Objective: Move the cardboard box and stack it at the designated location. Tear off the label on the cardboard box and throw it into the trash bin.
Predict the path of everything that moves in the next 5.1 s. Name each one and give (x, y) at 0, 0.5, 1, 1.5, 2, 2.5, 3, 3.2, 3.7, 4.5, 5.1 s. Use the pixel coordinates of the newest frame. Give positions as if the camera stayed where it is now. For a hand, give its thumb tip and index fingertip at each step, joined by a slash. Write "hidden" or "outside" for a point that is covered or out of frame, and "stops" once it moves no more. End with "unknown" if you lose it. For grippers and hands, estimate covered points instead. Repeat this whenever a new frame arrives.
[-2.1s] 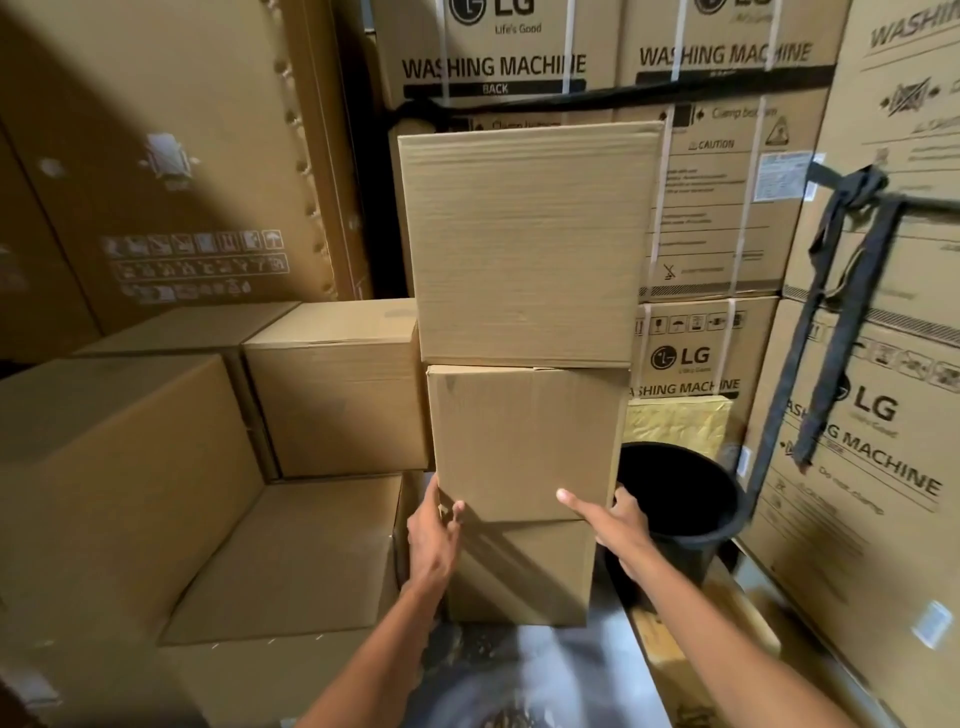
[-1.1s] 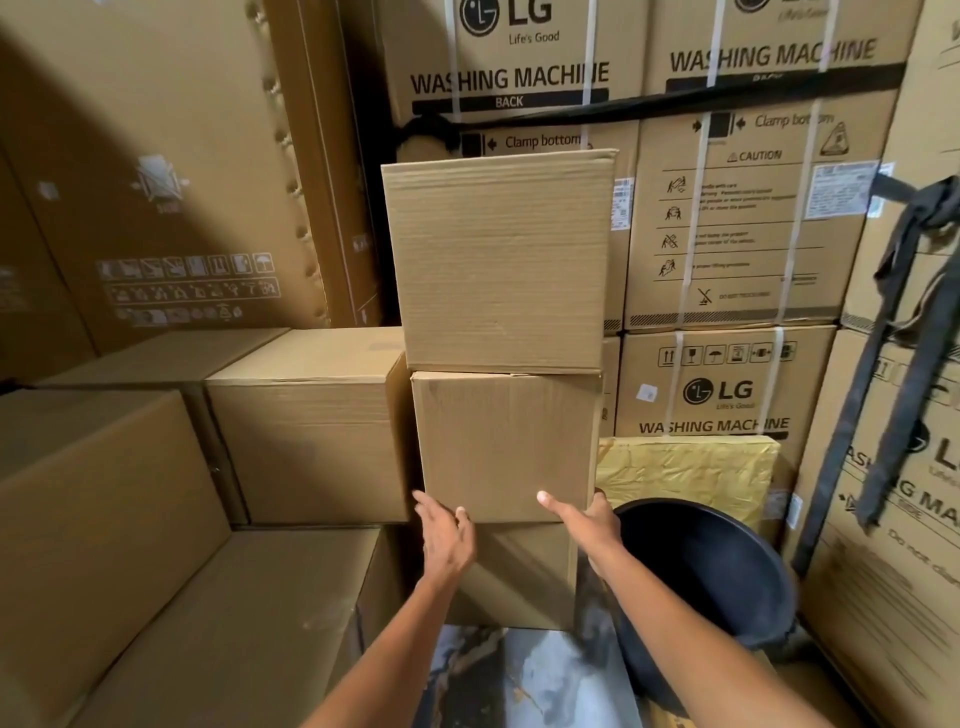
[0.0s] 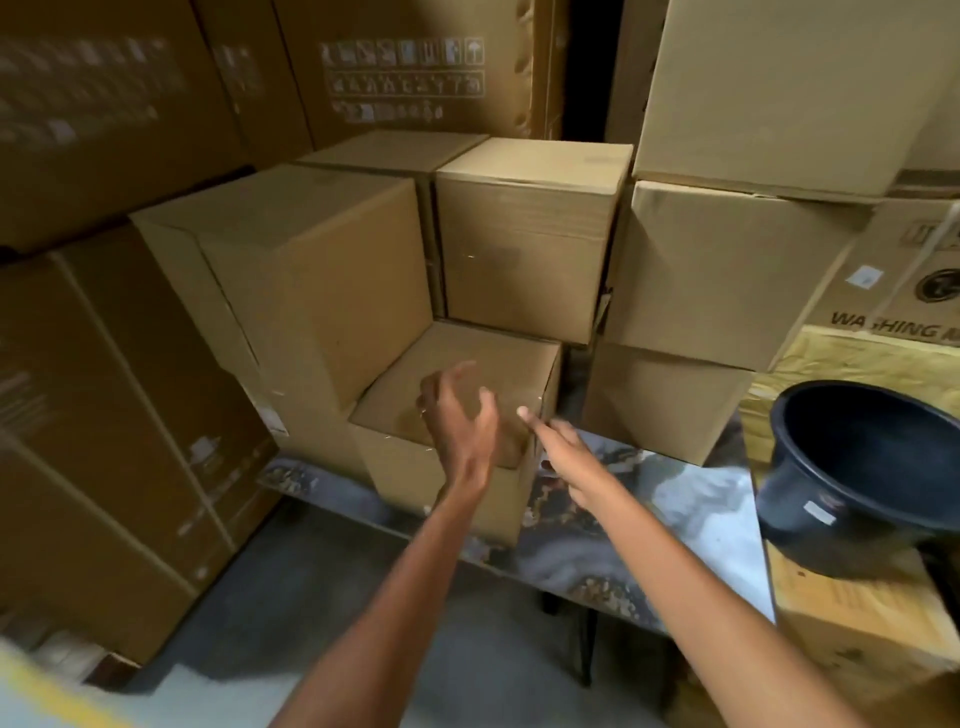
small cardboard box: (450, 428) (457, 428) (547, 460) (567, 468) (615, 465) (629, 465) (629, 474) (610, 483) (613, 489) (644, 509) (649, 505)
white barcode label: hidden (432, 522) (505, 564) (521, 573) (539, 560) (558, 555) (561, 552) (526, 530) (528, 546) (568, 507) (565, 487)
left hand: (484, 392)/(473, 365) (419, 437)/(352, 413) (473, 463)/(453, 435) (493, 456)/(473, 431) (581, 455)/(567, 414) (540, 462)/(516, 465) (545, 475)/(527, 466) (540, 462)/(511, 437) (507, 484)/(515, 495) (542, 400)/(549, 380) (538, 386)/(551, 376)
right hand: (523, 411)/(547, 425) (507, 431)/(534, 433) (607, 469)/(631, 475) (638, 495)/(682, 475) (711, 532)/(708, 488) (673, 523)/(681, 464) (670, 524)/(688, 454) (670, 536)/(701, 484) (654, 533)/(703, 492) (612, 453)/(659, 424) (549, 483)/(608, 431)

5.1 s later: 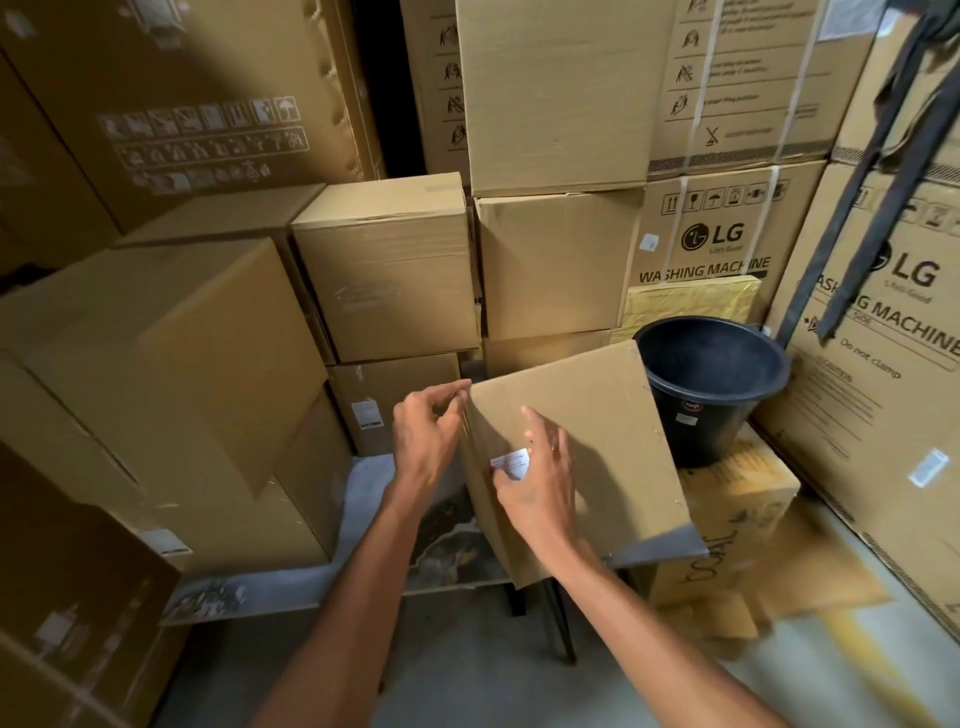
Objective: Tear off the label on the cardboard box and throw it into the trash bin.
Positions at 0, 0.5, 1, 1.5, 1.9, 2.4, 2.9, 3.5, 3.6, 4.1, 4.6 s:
small cardboard box: (578, 458) (578, 463) (576, 465) (576, 461) (573, 461) (567, 461) (564, 459) (563, 459) (566, 461) (573, 451) (579, 432)
white barcode label: (510, 468) (510, 474) (507, 476) (508, 494) (516, 491) (524, 502) (525, 505) (548, 529) (555, 534) (616, 489) (662, 426)
left hand: (458, 391)/(465, 378) (457, 395)/(461, 381) (460, 416)/(462, 382) (457, 401)/(463, 377) (473, 398)/(461, 378) (476, 400)/(462, 382) (500, 427)/(466, 388) (500, 429)/(473, 392) (505, 433)/(477, 394) (528, 481)/(507, 457) (582, 460)/(549, 445)
right hand: (495, 472)/(528, 408) (500, 475)/(535, 405) (495, 478)/(512, 416) (484, 456)/(513, 418) (509, 461)/(521, 416) (532, 489)/(555, 404) (530, 495)/(546, 446) (565, 526)/(570, 449) (572, 529)/(580, 451) (636, 484)/(647, 427) (680, 419)/(683, 396)

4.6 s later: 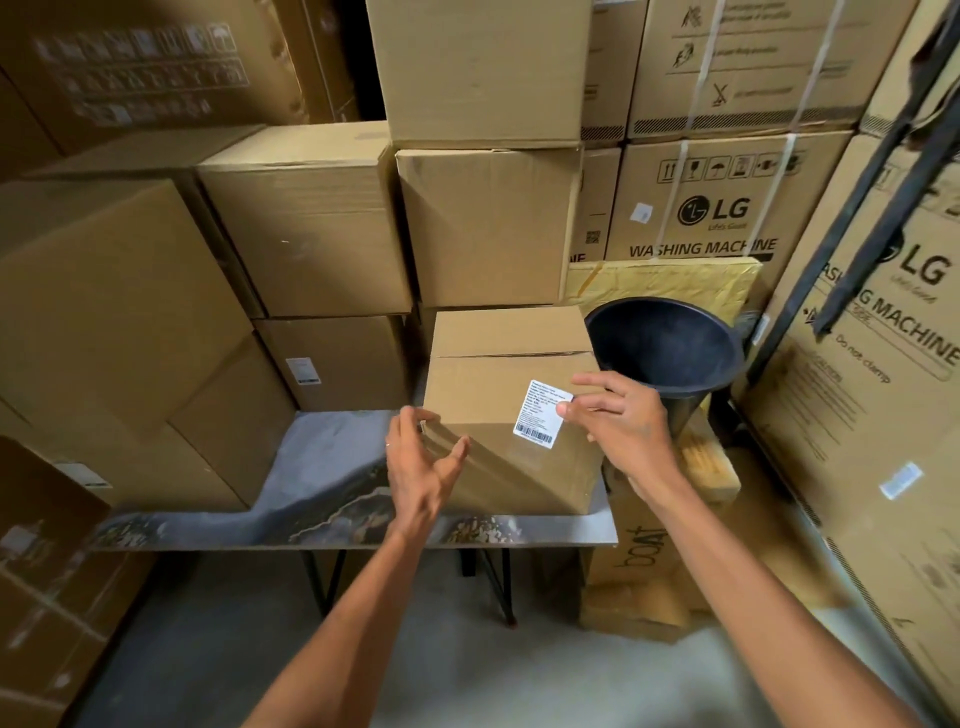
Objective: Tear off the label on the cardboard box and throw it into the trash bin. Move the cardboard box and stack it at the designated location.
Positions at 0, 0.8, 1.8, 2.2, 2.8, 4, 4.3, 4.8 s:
white barcode label: (542, 413) (666, 335) (687, 364) (677, 367) (687, 367) hidden hidden hidden
left hand: (470, 439)/(437, 420) (586, 357)/(574, 349) (586, 345)/(574, 342) (586, 345)/(574, 342) (585, 348)/(573, 344) (541, 362)/(536, 351) (516, 396)/(510, 386) (413, 397)/(400, 380)
right hand: (558, 407)/(570, 383) (668, 314)/(668, 312) (673, 334)/(658, 319) (668, 339)/(659, 333) (680, 319)/(655, 322) (583, 363)/(577, 351) (568, 381)/(570, 355) (493, 384)/(494, 361)

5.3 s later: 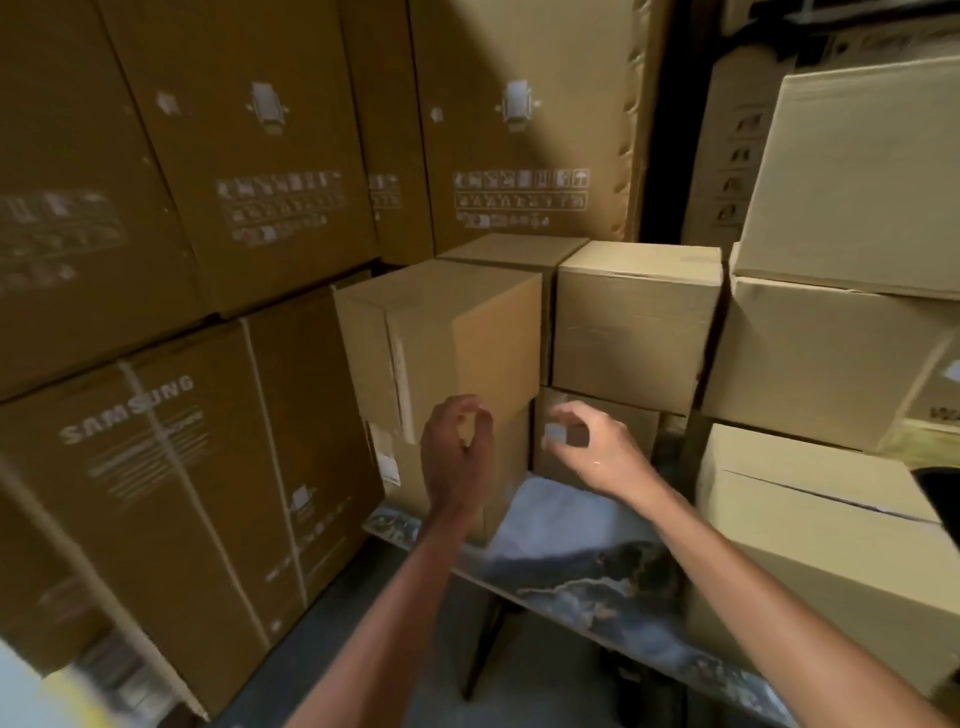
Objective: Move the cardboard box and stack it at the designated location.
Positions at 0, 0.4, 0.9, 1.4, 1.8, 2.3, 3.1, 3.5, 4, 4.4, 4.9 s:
taped cardboard box: (442, 345) (442, 345) (438, 357) (477, 330) (624, 326) (746, 362) (771, 459) (775, 457) (758, 404) (714, 345) (740, 357)
left hand: (483, 408)/(484, 400) (343, 331)/(331, 326) (357, 287)/(345, 307) (393, 268)/(370, 271) (544, 322)/(492, 312) (651, 416)/(607, 354) (659, 326)/(687, 338) (694, 352)/(692, 352) (669, 326)/(666, 307) (608, 329)/(587, 277) (622, 406)/(598, 361)
right hand: (546, 444)/(550, 414) (452, 345)/(489, 325) (439, 307)/(474, 333) (498, 307)/(552, 334) (699, 344)/(710, 353) (845, 425)/(887, 394) outside (918, 363)/(929, 365) (872, 339)/(901, 317) (816, 366)/(939, 270) (811, 466)/(917, 419)

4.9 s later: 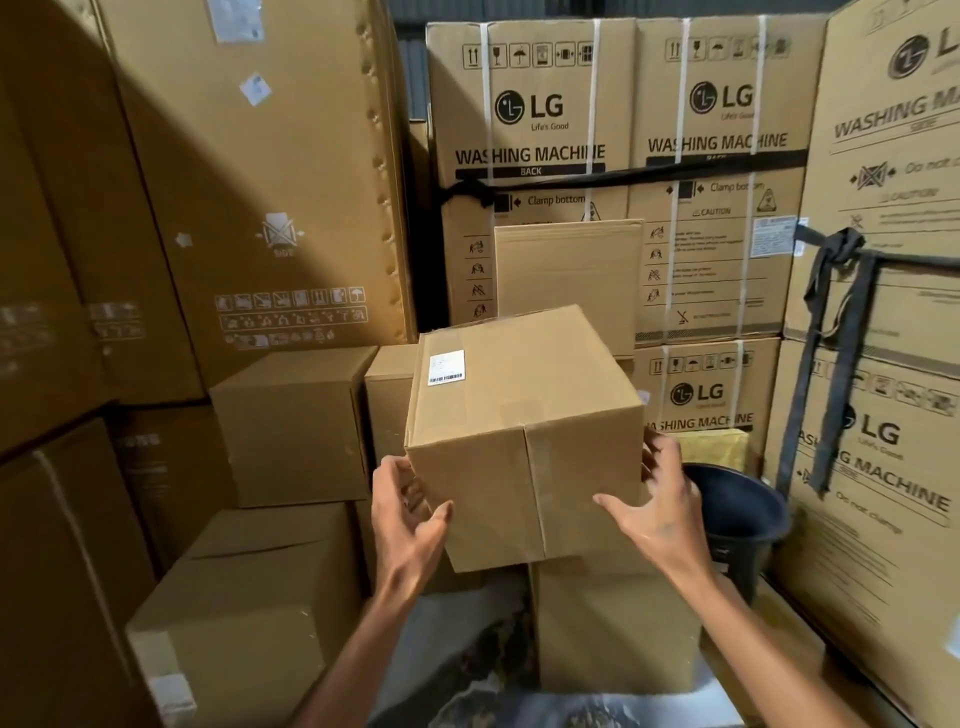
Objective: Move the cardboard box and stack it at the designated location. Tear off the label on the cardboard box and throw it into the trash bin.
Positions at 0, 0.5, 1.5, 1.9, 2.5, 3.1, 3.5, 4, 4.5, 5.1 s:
taped cardboard box: (525, 432) (576, 420) (603, 450) (610, 444) (617, 482) (610, 473) stops
white barcode label: (446, 368) (501, 363) (531, 404) (539, 420) (571, 519) (570, 520) (570, 520) (570, 524) (569, 526) (577, 545)
left hand: (450, 505)/(419, 469) (498, 506)/(470, 475) (528, 474)/(508, 490) (555, 506)/(518, 451) (574, 554)/(535, 504) (557, 431)/(569, 423) (547, 435)/(565, 424) (549, 438)/(567, 426) stops
right hand: (594, 506)/(637, 452) (643, 500)/(691, 463) (739, 462)/(724, 468) (720, 513)/(707, 482) (696, 581)/(706, 535) (601, 539)/(648, 490) (541, 527)/(600, 479) (567, 502)/(592, 489) (580, 503)/(586, 491) (590, 555)/(621, 491)

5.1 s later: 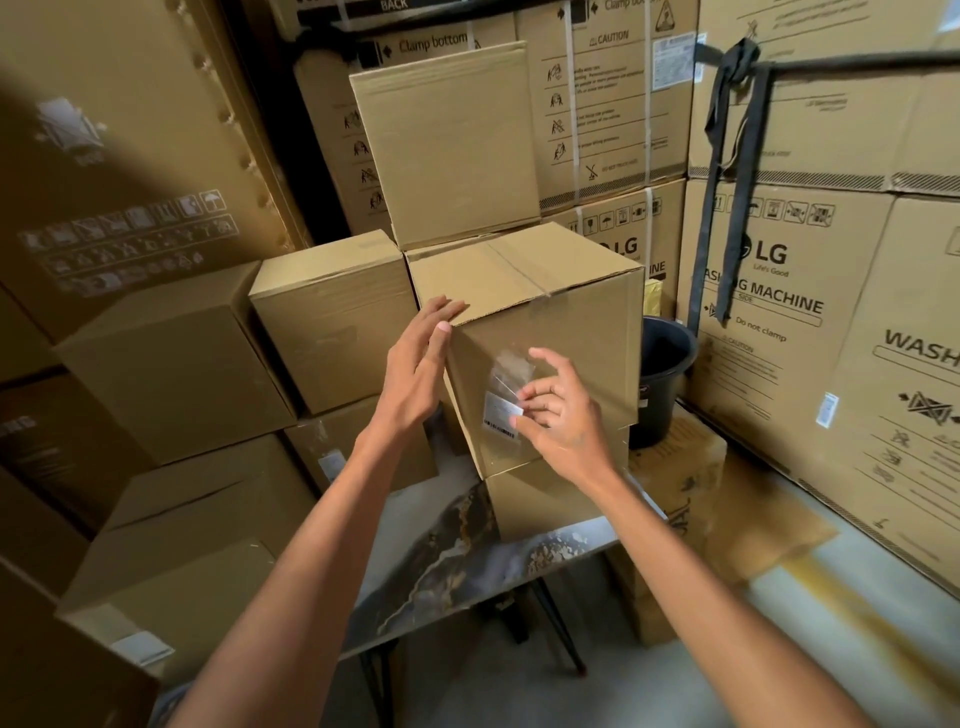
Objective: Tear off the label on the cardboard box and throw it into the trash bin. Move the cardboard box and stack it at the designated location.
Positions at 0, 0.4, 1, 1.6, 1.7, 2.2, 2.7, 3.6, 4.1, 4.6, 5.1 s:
white barcode label: (502, 414) (521, 444) (582, 437) (667, 394) (672, 385) (682, 328) (642, 316) hidden hidden hidden hidden
left hand: (450, 321)/(463, 301) (471, 342)/(462, 305) (492, 354)/(480, 311) (643, 399)/(640, 365) (658, 398)/(655, 365) (705, 382)/(657, 354) (686, 350)/(644, 350) (652, 354)/(642, 342) (655, 343)/(639, 329) (691, 352)/(691, 329) (537, 430)/(492, 418)
right hand: (514, 420)/(535, 353) (535, 455)/(578, 364) (595, 440)/(646, 348) (678, 391)/(713, 318) (683, 380)/(713, 312) (691, 320)/(713, 272) (650, 306)/(660, 269) (629, 336)/(626, 325) (647, 334)/(641, 326) (660, 344)/(654, 329) (618, 377)/(627, 366)

